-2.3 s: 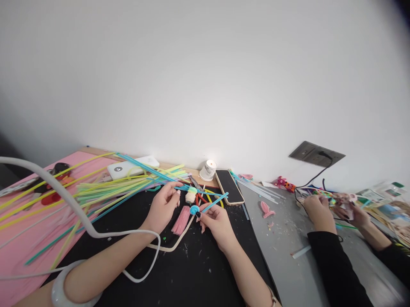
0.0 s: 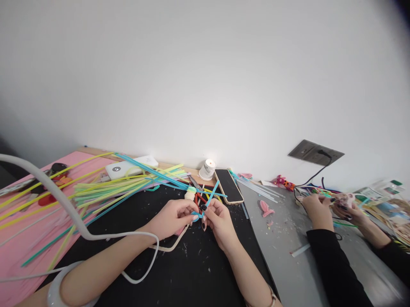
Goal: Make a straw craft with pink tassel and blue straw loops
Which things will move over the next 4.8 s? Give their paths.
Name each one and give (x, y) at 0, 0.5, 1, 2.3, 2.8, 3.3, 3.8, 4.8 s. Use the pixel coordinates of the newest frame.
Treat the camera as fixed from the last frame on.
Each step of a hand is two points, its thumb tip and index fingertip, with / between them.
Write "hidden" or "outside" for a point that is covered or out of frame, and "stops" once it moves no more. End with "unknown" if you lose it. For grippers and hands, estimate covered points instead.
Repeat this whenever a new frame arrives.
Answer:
blue straw with coiled loops: (203, 212) (204, 211) (211, 203) (201, 214) (201, 214) (200, 211) (200, 211) (206, 205)
left hand: (197, 216)/(198, 216) (197, 215)/(199, 212) (187, 203)/(187, 195) (191, 219)/(197, 217) (192, 204)/(198, 212) (191, 200)/(195, 209) (192, 201)/(195, 210) (196, 206)/(196, 206)
right hand: (203, 207)/(207, 210) (205, 205)/(207, 209) (212, 201)/(214, 204) (199, 213)/(203, 214) (198, 213)/(202, 214) (198, 210)/(200, 212) (195, 210)/(198, 213) (207, 203)/(208, 207)

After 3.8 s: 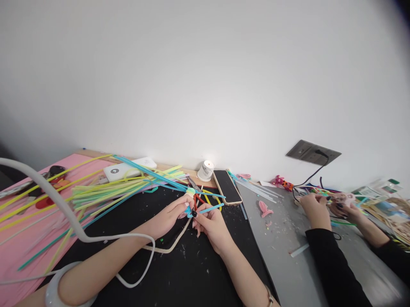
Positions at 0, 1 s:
blue straw with coiled loops: (198, 212) (204, 206)
right hand: (193, 211)/(197, 214) (205, 204)/(206, 208)

